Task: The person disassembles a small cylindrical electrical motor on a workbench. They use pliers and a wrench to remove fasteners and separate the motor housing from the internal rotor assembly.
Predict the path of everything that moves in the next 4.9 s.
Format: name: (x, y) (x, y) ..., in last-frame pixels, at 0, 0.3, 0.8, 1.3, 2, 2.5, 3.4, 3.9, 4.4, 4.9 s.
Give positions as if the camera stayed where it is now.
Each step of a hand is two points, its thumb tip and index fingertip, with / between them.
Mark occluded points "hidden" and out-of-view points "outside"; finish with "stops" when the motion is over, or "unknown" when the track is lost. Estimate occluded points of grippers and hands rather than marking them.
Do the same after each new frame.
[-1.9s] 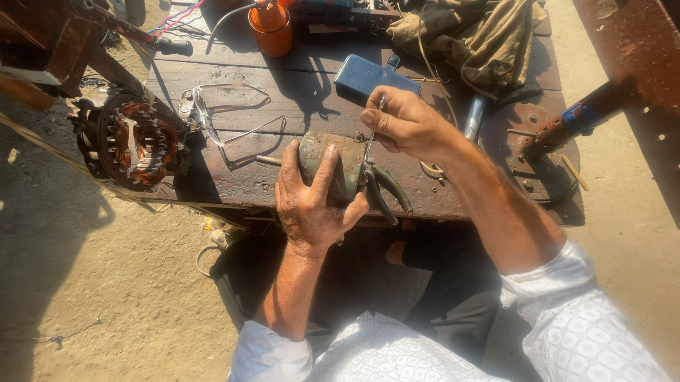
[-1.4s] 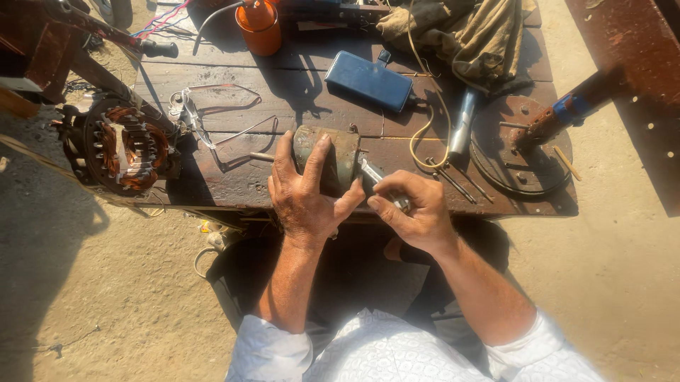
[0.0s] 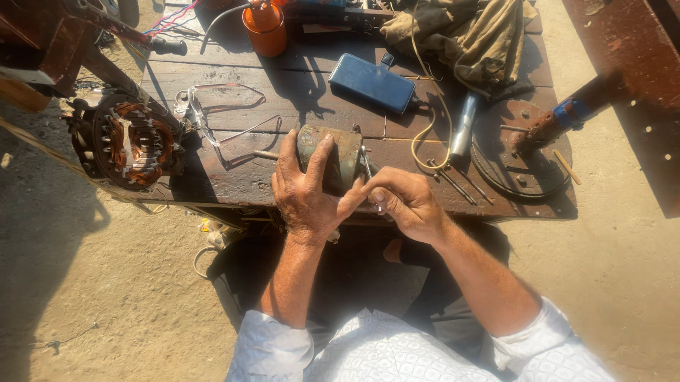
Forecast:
small silver wrench: (371, 178) (380, 169) (378, 171) (382, 150) (371, 162) (382, 136) (386, 152) (382, 153) (378, 155) hidden
right hand: (370, 193)/(363, 192) (385, 166)/(384, 159) (367, 191)/(372, 180) (394, 157)/(380, 159) (356, 178)/(362, 161) (388, 141)/(379, 132) (381, 142)/(384, 142) (361, 147)/(360, 152) (359, 148)/(363, 145) (357, 151)/(357, 155)

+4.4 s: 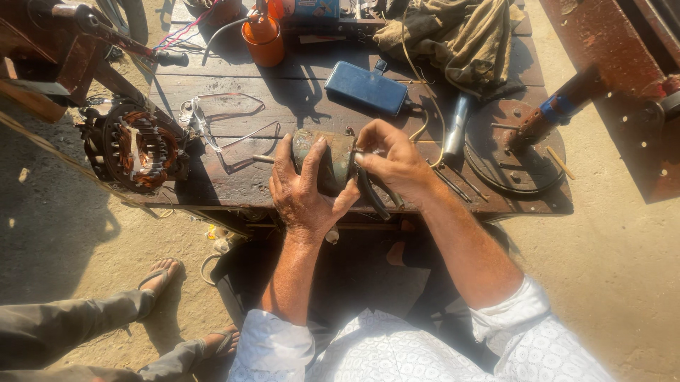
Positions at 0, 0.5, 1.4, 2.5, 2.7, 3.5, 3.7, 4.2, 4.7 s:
small silver wrench: (372, 154) hidden hidden hidden hidden hidden hidden (384, 173) (386, 178)
right hand: (353, 148)/(358, 145) (353, 152)/(353, 155) (353, 145)/(355, 160) (356, 147)/(357, 161) (348, 156)/(356, 154) (386, 167)/(387, 160) (375, 153)/(384, 152) (386, 188)/(386, 171) (396, 182)/(389, 164)

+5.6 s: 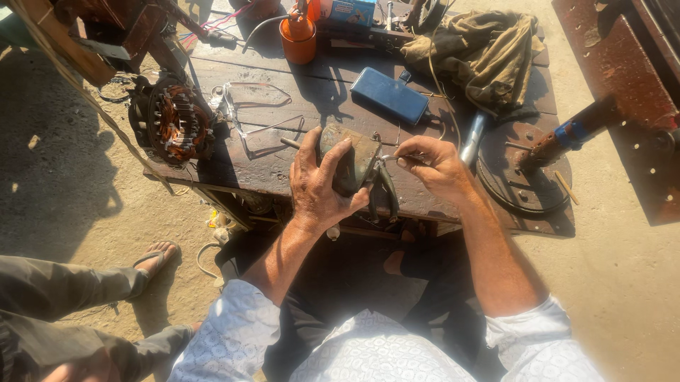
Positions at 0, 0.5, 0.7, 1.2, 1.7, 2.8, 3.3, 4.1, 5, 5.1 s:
small silver wrench: (402, 157) (391, 161) (393, 158) (389, 156) (385, 156) (380, 176) (387, 167) (384, 174) (378, 179) (377, 180)
right hand: (399, 166)/(395, 158) (391, 168)/(386, 159) (392, 166)/(384, 157) (394, 162)/(387, 154) (395, 164)/(388, 155) (383, 213)/(375, 206) (400, 185)/(396, 178) (398, 204)/(389, 199) (376, 233)/(379, 220) (370, 223)/(367, 211)

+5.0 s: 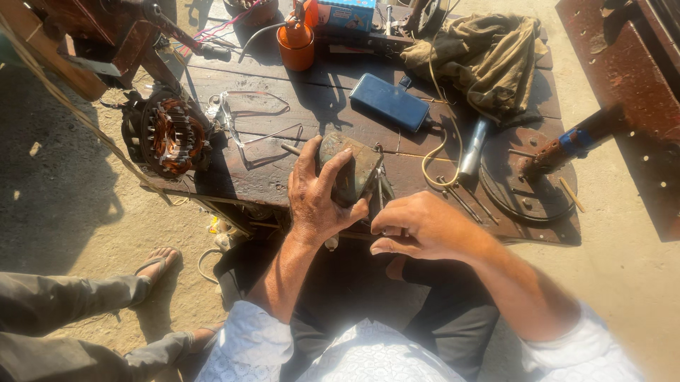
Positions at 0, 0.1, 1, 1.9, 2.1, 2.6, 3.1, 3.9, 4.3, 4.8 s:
small silver wrench: (380, 193) (380, 193) (399, 160) (406, 171) (387, 193) (420, 161) (430, 161) stops
right hand: (379, 247)/(382, 233) (373, 235)/(369, 224) (399, 180)/(394, 172) (412, 193)/(415, 192) (382, 231)/(381, 223) (408, 173)/(414, 166) (379, 163)/(382, 163) (385, 159)/(379, 172) stops

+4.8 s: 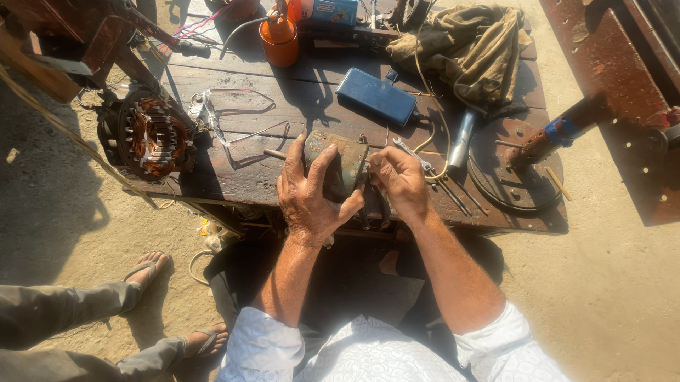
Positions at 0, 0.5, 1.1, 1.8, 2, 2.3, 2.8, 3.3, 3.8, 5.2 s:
small cylindrical motor: (336, 164) (336, 166) (337, 162) (336, 163) (335, 161) (335, 161) (333, 161) (322, 161) (326, 165) (320, 160)
dark-handled pliers: (375, 196) (375, 196) (375, 196) (375, 196) (375, 196) (375, 196) (375, 196) (375, 196) (380, 190) (398, 192)
small metal nut: (368, 160) (368, 156) (371, 156) (367, 159) (370, 157) (367, 158) (367, 159) (442, 170) hidden hidden
left hand: (358, 195)/(331, 148) (360, 195)/(332, 147) (361, 196)/(332, 147) (359, 193)/(331, 146) (359, 195)/(331, 146) (360, 194)/(331, 147) (357, 191)/(330, 144) (362, 176)/(325, 145) (347, 177)/(328, 148) (265, 128)/(278, 144)
right hand: (374, 157)/(370, 170) (370, 159)/(371, 163) (372, 159)/(373, 161) (367, 168)/(372, 164) (374, 161)/(375, 160) (367, 168)/(371, 164) (370, 162)/(373, 157) (425, 173)/(439, 159) (363, 209)/(380, 194) (361, 216)/(364, 197)

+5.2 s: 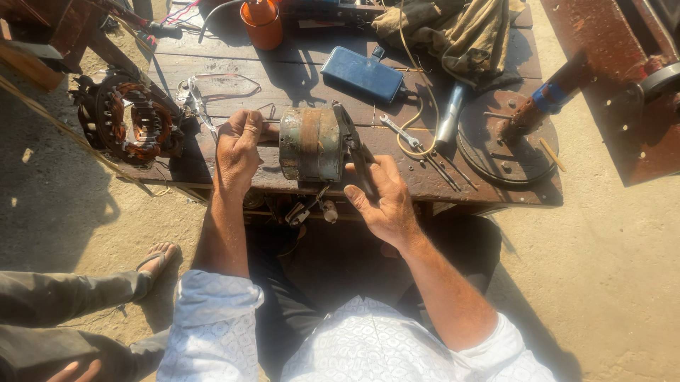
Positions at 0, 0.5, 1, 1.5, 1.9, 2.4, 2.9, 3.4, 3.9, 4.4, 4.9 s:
small cylindrical motor: (311, 144) (311, 144) (311, 144) (311, 144) (311, 144) (311, 144) (311, 144) (311, 144) (311, 144) (326, 153) (327, 150)
small silver wrench: (401, 132) (401, 132) (401, 132) (401, 132) (401, 132) (401, 132) (417, 111) (402, 105) stops
dark-handled pliers: (355, 152) (383, 158) (455, 182) (458, 177) (466, 181) (477, 147) (493, 169) (461, 172) (417, 171) (309, 187) (290, 207)
long thin bolt: (267, 121) (275, 165) (386, 164) hidden hidden hidden (426, 172) stops
left hand: (251, 113)/(266, 129) (240, 178)/(251, 183) (386, 179)/(383, 176) (403, 181)/(404, 170) (408, 187)/(397, 156) (419, 170)/(420, 144) (421, 170)/(423, 122) (421, 170)/(435, 127) (298, 186)/(274, 103) (324, 204)/(283, 126) (321, 198)/(283, 128)
right hand: (346, 192)/(350, 174) (370, 200)/(378, 187) (427, 217)/(433, 212) (429, 210)/(437, 207) (444, 218)/(456, 206) (454, 177)/(465, 160) (470, 207)/(477, 195) (438, 212)/(444, 202) (407, 214)/(396, 207) (336, 210)/(324, 215) (339, 243)/(322, 236)

